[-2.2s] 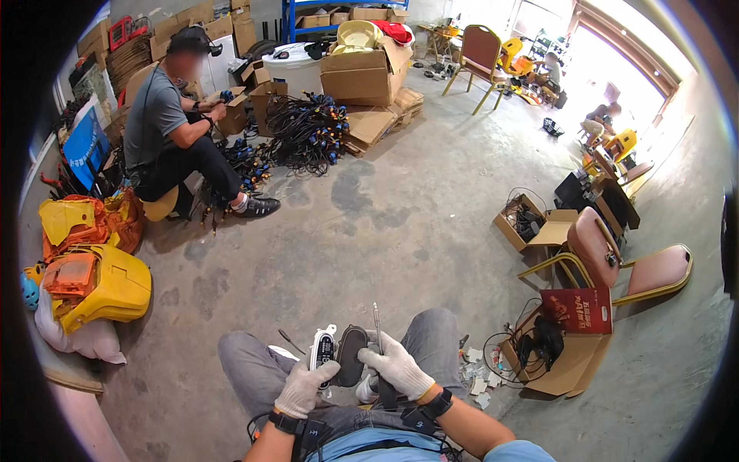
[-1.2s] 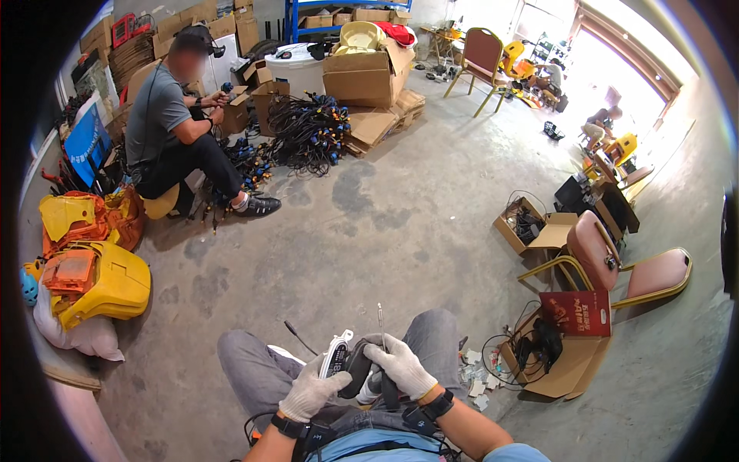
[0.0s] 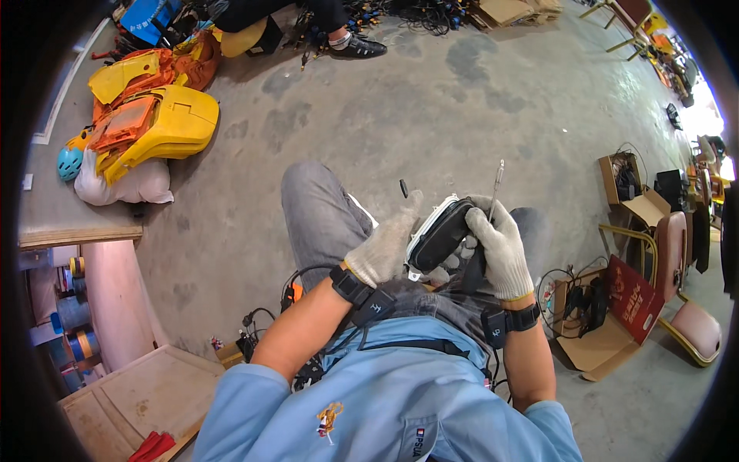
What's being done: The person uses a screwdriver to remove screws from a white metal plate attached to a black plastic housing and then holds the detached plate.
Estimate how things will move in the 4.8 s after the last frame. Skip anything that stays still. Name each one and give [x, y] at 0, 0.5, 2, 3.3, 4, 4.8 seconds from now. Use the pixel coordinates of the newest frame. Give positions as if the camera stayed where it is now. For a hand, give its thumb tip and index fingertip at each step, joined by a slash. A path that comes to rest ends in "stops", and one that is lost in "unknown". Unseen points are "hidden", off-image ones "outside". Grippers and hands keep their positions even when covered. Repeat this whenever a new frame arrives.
white-framed display plate: [427, 228] [428, 227] [442, 225] [376, 200] [375, 212] [379, 212]
black oval plastic housing: [442, 237] [439, 239] [444, 234] [370, 203] [369, 212] [373, 212]
screwdriver with black and red handle: [490, 219] [488, 218] [481, 221] [503, 222] [484, 213] [475, 228]
left hand: [417, 194]/[455, 220] [425, 202]/[458, 235] [417, 240]/[409, 213] [384, 198]/[390, 187] [382, 210]/[387, 197] [384, 207]/[391, 197]
right hand: [471, 212]/[462, 204] [466, 216]/[462, 207] [459, 226]/[462, 211] [502, 199]/[498, 201] [485, 197]/[478, 197] [469, 213]/[464, 216]

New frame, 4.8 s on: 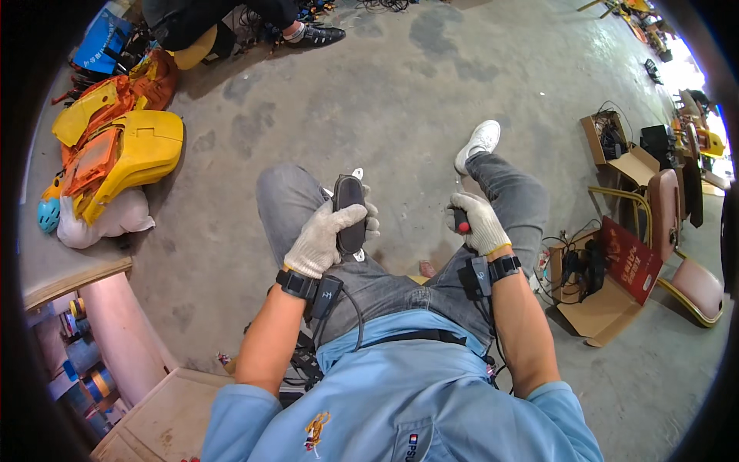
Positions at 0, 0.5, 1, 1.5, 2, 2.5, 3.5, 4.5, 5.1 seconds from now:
white-framed display plate: [356, 213] [350, 214] [323, 213] [313, 200] [352, 224] [354, 259] [342, 223] [337, 216] [336, 232]
black oval plastic housing: [350, 214] [343, 215] [316, 213] [305, 199] [343, 223] [342, 264] [338, 227] [333, 219] [330, 235]
screwdriver with black and red handle: [460, 211] [543, 209] [480, 240] [475, 245] hidden hidden [467, 173] [453, 196] [450, 209]
left hand: [360, 208]/[366, 194] [354, 208]/[360, 190] [320, 200]/[332, 189] [296, 182]/[318, 178] [324, 210]/[361, 229] [327, 270]/[366, 260] [337, 213]/[354, 206] [335, 209]/[344, 203] [332, 226]/[342, 212]
right hand: [451, 197]/[447, 199] [540, 211]/[538, 202] [476, 256]/[476, 251] [465, 265]/[464, 261] [483, 298]/[479, 305] [494, 262]/[496, 271] [471, 159]/[459, 165] [448, 178]/[443, 185] [446, 192]/[443, 199]

